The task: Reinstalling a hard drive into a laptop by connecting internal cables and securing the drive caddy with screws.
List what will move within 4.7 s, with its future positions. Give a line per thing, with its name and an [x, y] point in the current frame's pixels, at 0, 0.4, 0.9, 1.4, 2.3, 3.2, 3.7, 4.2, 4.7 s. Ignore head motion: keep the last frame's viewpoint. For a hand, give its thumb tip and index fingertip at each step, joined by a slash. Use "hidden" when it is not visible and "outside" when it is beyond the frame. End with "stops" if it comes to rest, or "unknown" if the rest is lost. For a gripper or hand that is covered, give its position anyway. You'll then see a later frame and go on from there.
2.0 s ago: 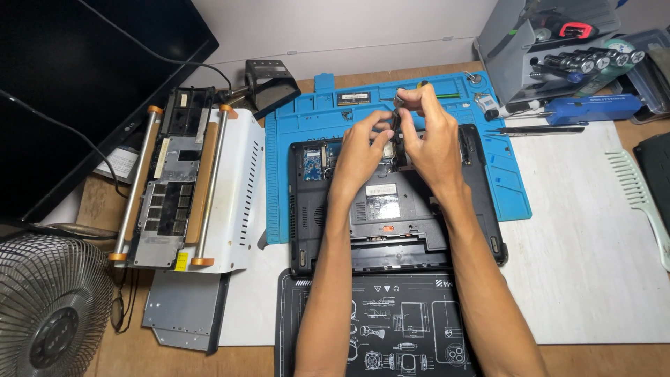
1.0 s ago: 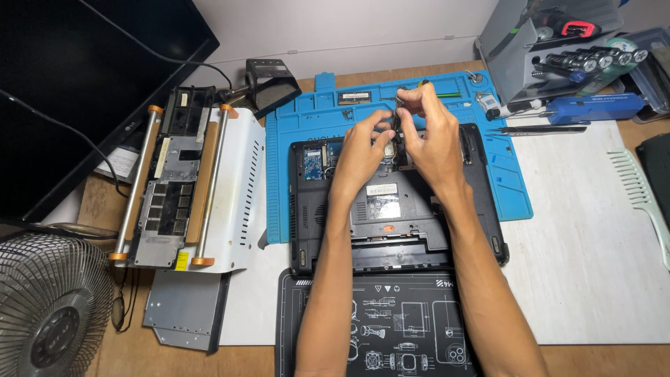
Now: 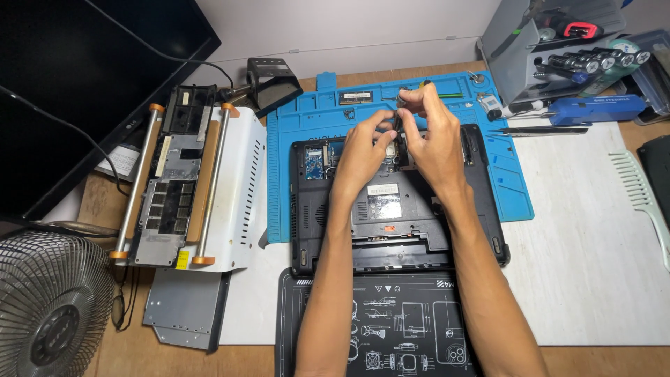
left hand: [394, 131]/[398, 112] [393, 131]/[399, 112] [395, 131]/[401, 112] [395, 131]/[400, 112] [392, 132]/[403, 114] [394, 131]/[399, 114] [393, 132]/[399, 115] [392, 132]/[400, 117] [390, 131]/[402, 125]
right hand: [400, 109]/[401, 98] [400, 109]/[403, 98] [400, 108]/[407, 101] [401, 108]/[407, 102] [398, 111]/[404, 102] [396, 111]/[402, 105] [393, 113]/[398, 100] [391, 121]/[397, 98] [392, 121]/[400, 98]

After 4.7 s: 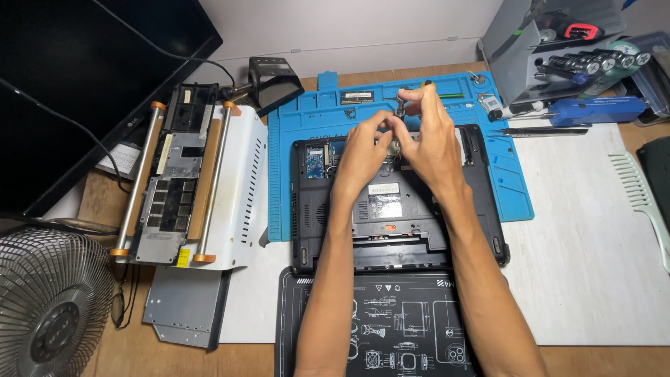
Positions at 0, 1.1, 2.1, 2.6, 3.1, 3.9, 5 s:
left hand: [392, 131]/[404, 125] [395, 131]/[400, 113] stops

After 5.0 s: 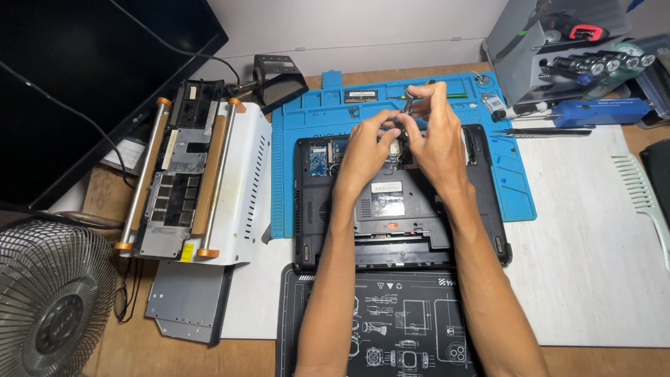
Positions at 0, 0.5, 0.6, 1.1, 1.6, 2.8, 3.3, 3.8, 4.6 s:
black precision screwdriver with silver cap: [405, 113] [403, 112] [403, 112] [404, 113] [404, 113] [405, 113] [406, 112] [404, 111] [425, 101]
left hand: [396, 130]/[403, 112] [396, 130]/[402, 112] [396, 131]/[401, 112] [395, 131]/[399, 112] [395, 130]/[401, 113] [396, 131]/[401, 113] [396, 131]/[403, 113] [393, 128]/[397, 110] [353, 111]/[356, 96]
right hand: [400, 116]/[412, 91] [398, 117]/[406, 92] [401, 118]/[406, 90] [400, 118]/[408, 91] [400, 120]/[410, 94] [400, 120]/[412, 94] [402, 122]/[413, 95] [400, 121]/[415, 86] [419, 111]/[423, 99]

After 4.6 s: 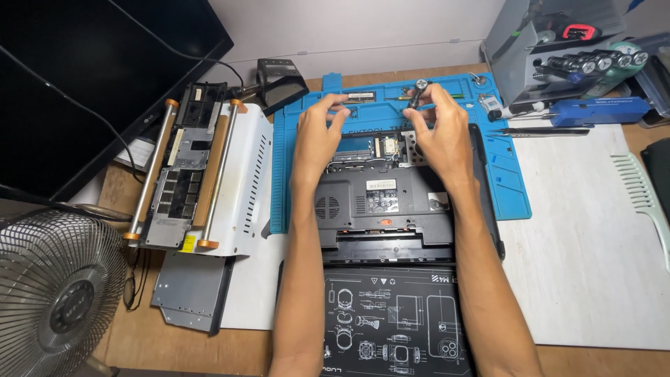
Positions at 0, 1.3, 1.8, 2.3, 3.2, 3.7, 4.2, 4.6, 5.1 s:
black precision screwdriver with silver cap: [415, 101] [411, 104] [410, 103] [395, 107] [383, 107] [380, 108] [382, 109] [367, 114] [356, 117]
left hand: [346, 110]/[349, 97] [347, 113]/[353, 113] [352, 111]/[352, 112] [352, 135]/[351, 125] [357, 134]/[353, 123] [356, 135]/[352, 125] [357, 137]/[355, 126] [356, 129]/[354, 108] [359, 129]/[356, 114]
right hand: [410, 110]/[413, 99] [404, 117]/[408, 105] [403, 115]/[407, 102] [385, 117]/[389, 103] [375, 115]/[380, 94] [373, 115]/[379, 94] [372, 116]/[380, 99] [357, 124]/[359, 110] [354, 126]/[360, 114]

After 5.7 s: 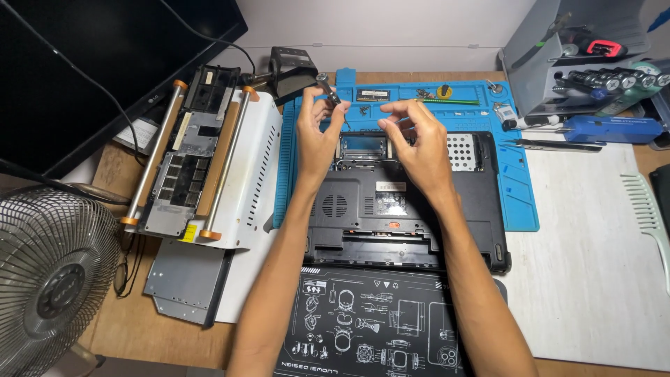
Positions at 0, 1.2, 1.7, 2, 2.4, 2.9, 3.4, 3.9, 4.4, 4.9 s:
right hand: [379, 120]/[382, 108] [381, 122]/[380, 112] [386, 118]/[386, 110] [386, 118]/[386, 109] [386, 118]/[385, 109] [386, 118]/[385, 110] [385, 119]/[384, 109] [385, 120]/[384, 109] [384, 120]/[384, 110] [384, 118]/[395, 137]

